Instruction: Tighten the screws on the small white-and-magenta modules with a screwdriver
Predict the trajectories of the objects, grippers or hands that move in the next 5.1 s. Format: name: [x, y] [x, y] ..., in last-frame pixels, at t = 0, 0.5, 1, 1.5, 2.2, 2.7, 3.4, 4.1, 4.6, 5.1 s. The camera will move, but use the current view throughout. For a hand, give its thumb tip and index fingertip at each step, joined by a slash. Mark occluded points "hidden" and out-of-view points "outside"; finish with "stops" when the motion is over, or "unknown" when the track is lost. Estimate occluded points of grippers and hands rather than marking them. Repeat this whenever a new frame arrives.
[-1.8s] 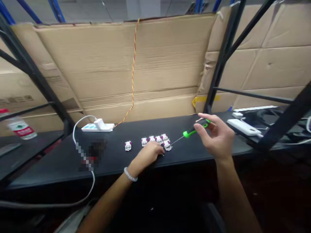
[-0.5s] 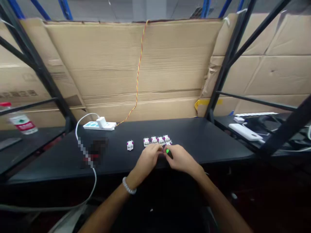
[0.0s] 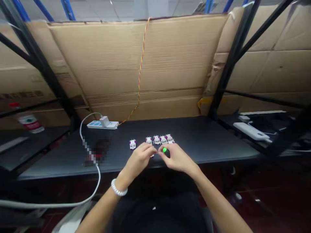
green and black screwdriver: [166, 152] [173, 144] [177, 143] [178, 143] [177, 143] [177, 143] [177, 143] [178, 140] [159, 133] [156, 135]
left hand: [153, 151]/[157, 154] [150, 150]/[153, 154] stops
right hand: [160, 153]/[158, 157] [162, 143]/[162, 147] [166, 141]/[166, 144] [166, 140]/[166, 143] [166, 141]/[166, 144] [166, 142]/[166, 145] [166, 142]/[166, 145] [179, 134]/[177, 123] [157, 129]/[159, 117] [153, 131]/[155, 116]

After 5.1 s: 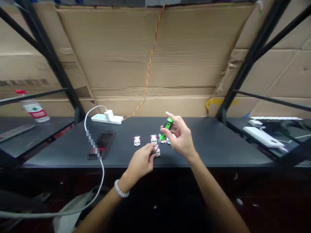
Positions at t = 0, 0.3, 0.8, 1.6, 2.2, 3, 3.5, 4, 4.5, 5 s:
green and black screwdriver: [164, 133] [160, 134] [158, 134] [159, 133] [158, 133] [156, 135] [158, 135] [159, 134] [157, 135] [157, 136]
right hand: [162, 129]/[164, 114] [155, 131]/[157, 115] [157, 129]/[152, 117] [160, 129]/[154, 114] [157, 130]/[152, 115] [157, 131]/[150, 115] [155, 130]/[151, 120] [161, 129]/[154, 114] [158, 131]/[151, 116] [154, 133]/[152, 119]

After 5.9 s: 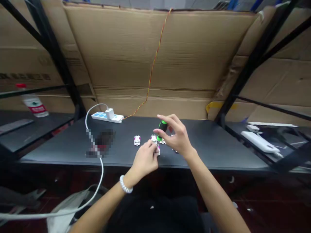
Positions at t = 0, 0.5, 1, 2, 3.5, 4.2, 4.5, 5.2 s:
green and black screwdriver: [160, 135] [159, 135] [159, 136] [160, 135] [158, 138] [203, 138] [207, 139] [206, 139]
left hand: [154, 154]/[157, 153] [155, 154]/[157, 153] [154, 153]/[157, 154] [154, 154]/[157, 153] [153, 156]/[157, 155] [169, 150]/[171, 152] [171, 149]/[171, 151] [172, 151]/[173, 154]
right hand: [155, 130]/[156, 118] [158, 130]/[153, 117] [160, 132]/[152, 118] [162, 130]/[155, 116] [157, 133]/[150, 124] [211, 136]/[219, 121] [215, 137]/[221, 123] [213, 138]/[217, 124]

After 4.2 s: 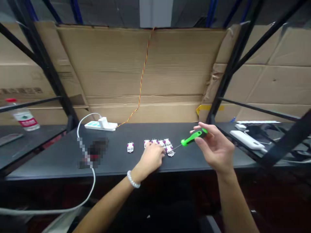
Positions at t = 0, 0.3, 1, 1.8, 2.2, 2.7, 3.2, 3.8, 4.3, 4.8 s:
green and black screwdriver: [188, 140] [191, 141] [191, 141] [190, 141] [191, 141] [189, 142] [186, 143] [168, 142] [162, 140] [161, 140]
left hand: [162, 155]/[164, 156] [164, 154]/[164, 156] [165, 155]/[166, 159] [163, 161]/[167, 166] [158, 162]/[164, 165] [150, 150]/[152, 153] [152, 155]/[152, 159] [152, 158]/[154, 160] stops
right hand: [195, 138]/[198, 124] [198, 139]/[201, 125] [196, 140]/[198, 127] [196, 140]/[197, 128] [198, 140]/[199, 127] [195, 141]/[197, 128] [191, 143]/[193, 130] [173, 140]/[173, 126] [166, 137]/[164, 125] [165, 137]/[162, 124]

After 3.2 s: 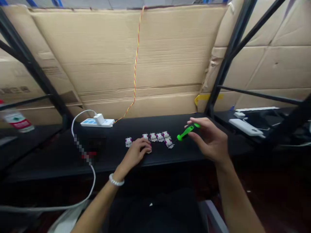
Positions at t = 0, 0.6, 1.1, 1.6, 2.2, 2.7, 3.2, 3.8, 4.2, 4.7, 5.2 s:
green and black screwdriver: [183, 135] [164, 134] [159, 133] [157, 133] [153, 133] [149, 133] [151, 133] [147, 134] [150, 132] [151, 133] [152, 134]
right hand: [189, 134]/[190, 120] [170, 132]/[170, 118] [162, 130]/[160, 117] [161, 130]/[158, 117] [149, 130]/[148, 119] [153, 127]/[141, 116] [151, 128]/[143, 117] [148, 130]/[139, 116] [151, 125]/[144, 111] [150, 127]/[144, 113] [147, 130]/[144, 118]

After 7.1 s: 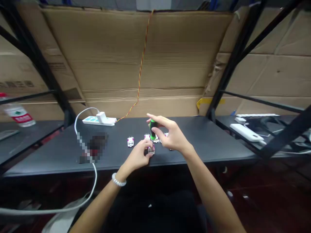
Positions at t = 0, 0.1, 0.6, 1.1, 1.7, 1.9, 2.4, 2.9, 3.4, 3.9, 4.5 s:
right hand: [152, 129]/[145, 117] [149, 130]/[145, 119] [151, 129]/[145, 116] [149, 131]/[143, 120] [146, 131]/[146, 119] [153, 129]/[146, 117] [150, 131]/[149, 119] [151, 130]/[148, 118] [148, 128]/[147, 118] [148, 132]/[148, 119] [146, 128]/[151, 121]

